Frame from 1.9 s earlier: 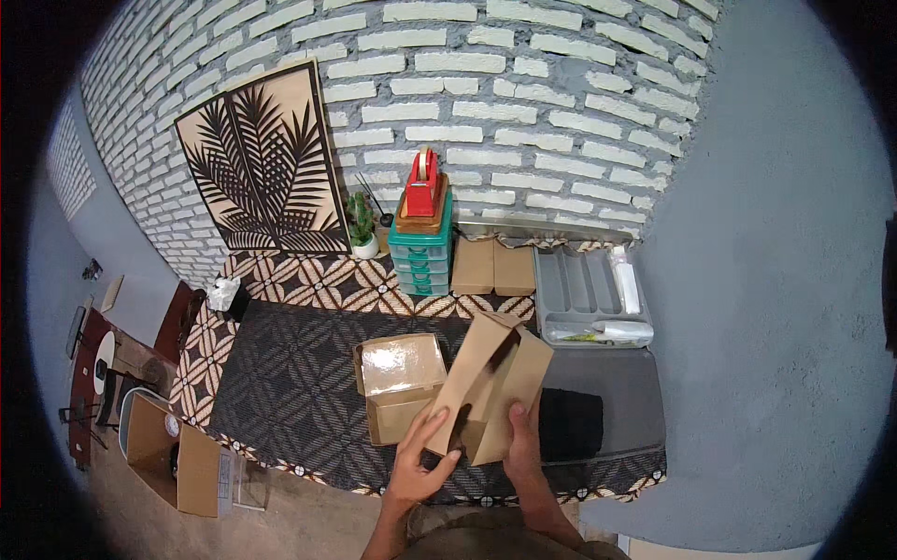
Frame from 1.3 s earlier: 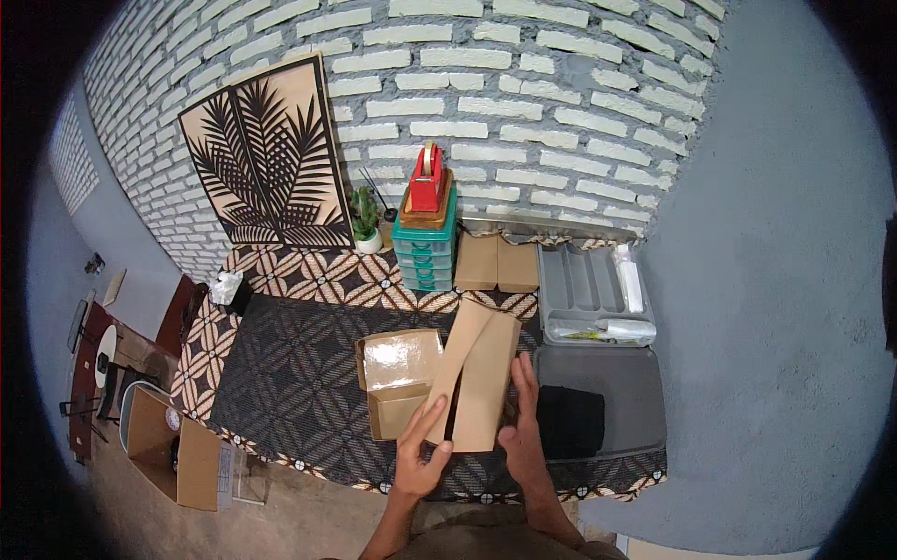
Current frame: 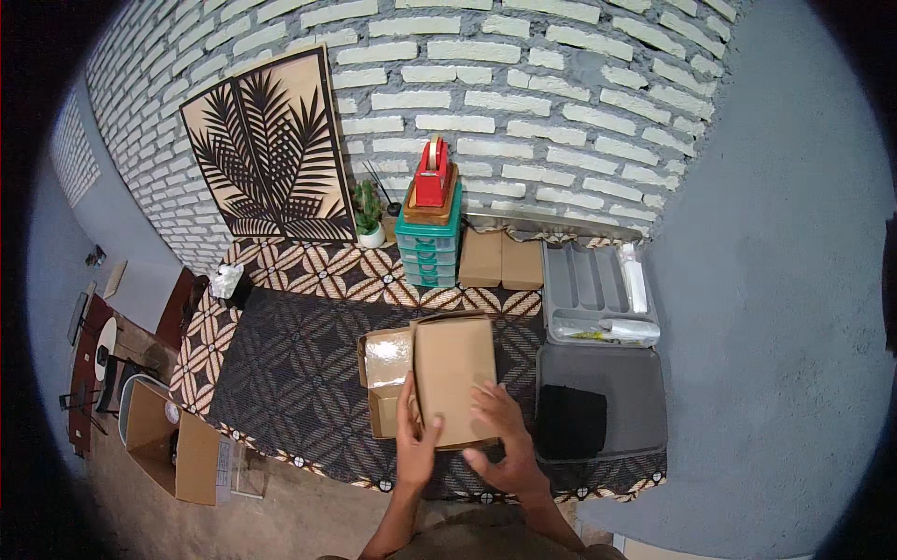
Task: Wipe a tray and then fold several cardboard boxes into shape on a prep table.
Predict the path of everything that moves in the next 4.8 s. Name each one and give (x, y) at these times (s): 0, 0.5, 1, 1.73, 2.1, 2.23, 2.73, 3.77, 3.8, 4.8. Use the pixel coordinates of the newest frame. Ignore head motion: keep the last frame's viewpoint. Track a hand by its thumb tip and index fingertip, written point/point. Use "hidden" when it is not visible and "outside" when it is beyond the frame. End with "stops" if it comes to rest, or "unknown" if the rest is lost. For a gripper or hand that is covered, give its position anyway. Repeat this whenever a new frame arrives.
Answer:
brown cardboard clamshell box: (455, 379) (437, 385) (452, 397) (485, 357) (529, 293) (532, 288) (525, 274) (522, 248) stops
brown cardboard clamshell box: (388, 381) (388, 381) (388, 381) (388, 381) (388, 381) (388, 381) (388, 381) (388, 381) (388, 381) (407, 365)
left hand: (440, 419)/(416, 379) (396, 412)/(418, 393) (407, 417)/(426, 399) (473, 390)/(453, 352) (513, 314)/(519, 284) (513, 270)/(515, 257) (511, 236)/(514, 238) (498, 260)/(499, 254) (501, 261)/(503, 255) (378, 405)/(363, 384)
right hand: (468, 446)/(475, 407) (486, 421)/(476, 407) (502, 392)/(492, 386) (515, 364)/(521, 347) (536, 310)/(556, 298) (543, 296)/(560, 285) (520, 287)/(537, 265) (503, 271)/(514, 250) (506, 272)/(517, 251) (454, 395)/(459, 370)

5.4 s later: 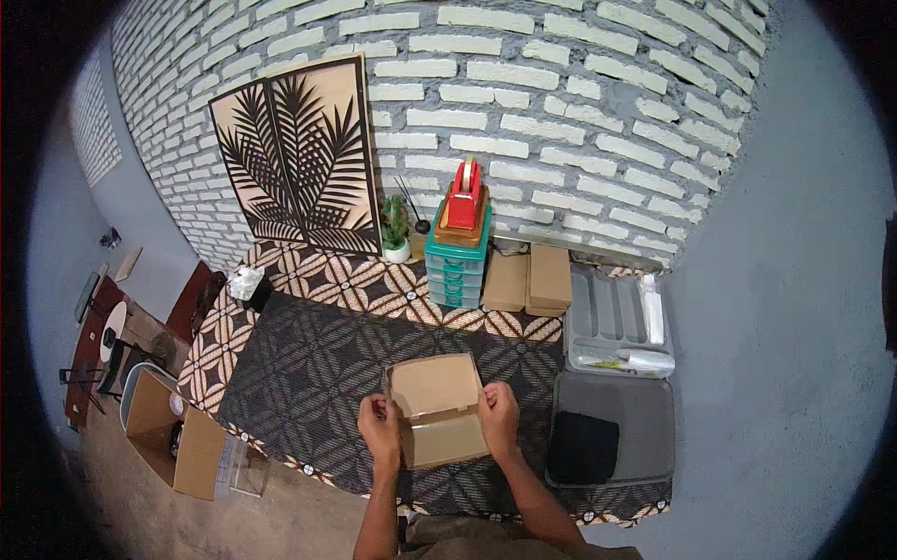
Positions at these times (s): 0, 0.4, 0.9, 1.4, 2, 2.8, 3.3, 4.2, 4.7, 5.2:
brown cardboard clamshell box: (437, 410) (439, 413) (439, 413) (485, 399) (508, 414) (500, 405) (502, 402) (495, 404) (454, 410) (460, 416)
left hand: (391, 404)/(385, 401) (383, 416)/(372, 404) (383, 413)/(378, 388) (389, 434)/(398, 398) (461, 469)/(449, 428) (450, 457)/(446, 420) (451, 460)/(451, 422) (464, 461)/(455, 423) (409, 432)/(429, 410) (418, 438)/(430, 408)
right hand: (481, 394)/(488, 392) (493, 407)/(501, 406) (529, 413)/(510, 386) (556, 436)/(522, 415) (535, 434)/(538, 403) (464, 482)/(504, 423) (469, 467)/(497, 434) (468, 469)/(478, 437) (495, 446)/(487, 431) (502, 441)/(496, 429)

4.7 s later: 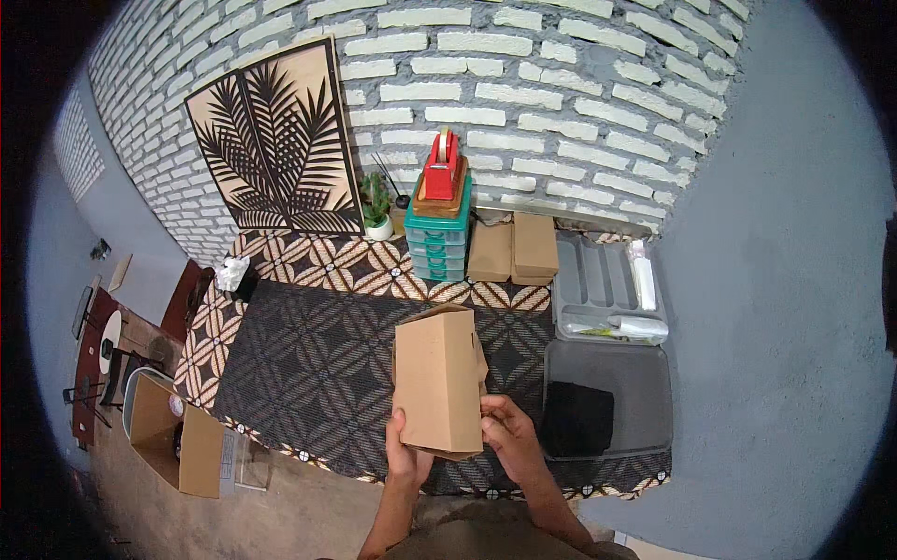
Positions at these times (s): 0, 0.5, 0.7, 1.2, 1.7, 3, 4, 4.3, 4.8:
brown cardboard clamshell box: (439, 384) (444, 390) (461, 405) (471, 374) (500, 302) (493, 260) (500, 244) (491, 237) (491, 236)
left hand: (395, 409)/(416, 386) (405, 415)/(417, 384) (416, 420)/(426, 389) (460, 401)/(440, 361) (486, 330)/(467, 297) (501, 224)/(498, 224) (499, 229)/(498, 223) (511, 253)/(507, 235) (513, 260)/(510, 236)
right hand: (483, 420)/(475, 404) (490, 414)/(484, 402) (511, 386)/(503, 380) (511, 376)/(512, 361) (525, 318)/(524, 308) (486, 298)/(490, 272) (489, 276)/(491, 254) (532, 265)/(537, 248) (528, 264)/(536, 248)

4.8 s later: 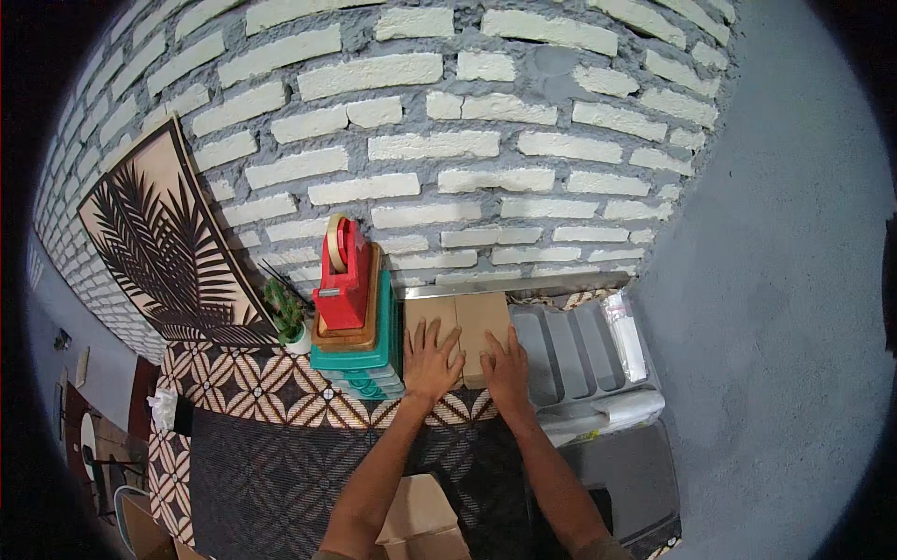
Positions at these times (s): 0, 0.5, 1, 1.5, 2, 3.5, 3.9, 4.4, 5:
brown cardboard clamshell box: (432, 329) (433, 326) (427, 353) stops
brown cardboard clamshell box: (419, 524) (419, 524) (419, 524) (427, 529) (439, 543) outside outside outside outside
left hand: (465, 356)/(456, 326) (477, 375)/(462, 329) (432, 420)/(418, 384) (402, 546)/(376, 528) (390, 546)/(382, 545) outside outside outside outside
right hand: (484, 356)/(491, 333) (486, 351)/(494, 329) (481, 392)/(495, 363) (469, 520)/(473, 499) (487, 516)/(496, 508) (533, 559)/(498, 529) outside/(503, 532) outside outside

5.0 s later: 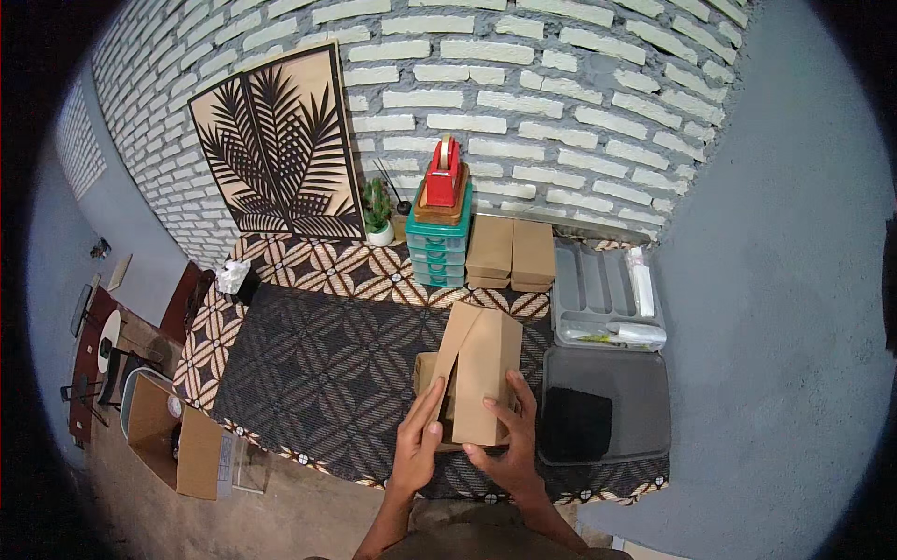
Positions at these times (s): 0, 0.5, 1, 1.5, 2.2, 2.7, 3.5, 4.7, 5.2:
brown cardboard clamshell box: (478, 372) (478, 373) (481, 377) (434, 379) (456, 403) (479, 392) (507, 245) (493, 235) (493, 235)
brown cardboard clamshell box: (425, 372) (425, 372) (425, 372) (425, 372) (425, 372) (425, 372) (425, 372) (425, 372) (475, 343)
left hand: (440, 420)/(439, 382) (447, 427)/(440, 387) (454, 427)/(437, 381) (404, 406)/(403, 377) (416, 417)/(424, 387) (453, 407)/(441, 377) (472, 288)/(465, 281) (472, 279)/(465, 278) (419, 395)/(408, 383)
right hand: (464, 443)/(481, 402) (462, 445)/(478, 408) (460, 447)/(465, 419) (511, 407)/(509, 388) (503, 394)/(497, 386) (515, 379)/(514, 367) (522, 252)/(536, 237) (541, 266)/(555, 252) (501, 379)/(512, 366)

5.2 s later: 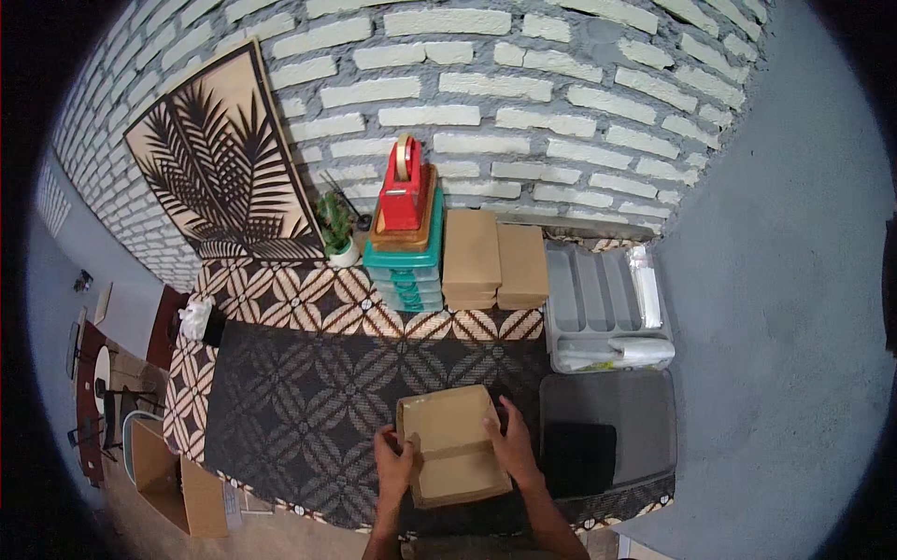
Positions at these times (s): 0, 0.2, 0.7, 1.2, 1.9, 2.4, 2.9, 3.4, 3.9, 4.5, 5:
brown cardboard clamshell box: (453, 447) (453, 459) (457, 512) outside outside outside outside outside (417, 556) (427, 546) (475, 536)
left hand: (405, 438)/(393, 425) (405, 447)/(396, 432) (411, 463)/(394, 435) (398, 518)/(379, 461) (469, 523)/(464, 493) (436, 507)/(432, 468) (441, 512)/(437, 472) (449, 509)/(442, 473) (385, 482)/(397, 447) (384, 485)/(401, 451) (422, 484)/(430, 448)
right hand: (492, 417)/(504, 398) (497, 430)/(503, 409) (525, 493)/(501, 440) (549, 471)/(519, 435) (521, 503)/(534, 430) (456, 540)/(487, 485) (464, 526)/(492, 488) (457, 524)/(470, 492) (496, 485)/(488, 464) (484, 493)/(474, 474) (511, 442)/(500, 442)

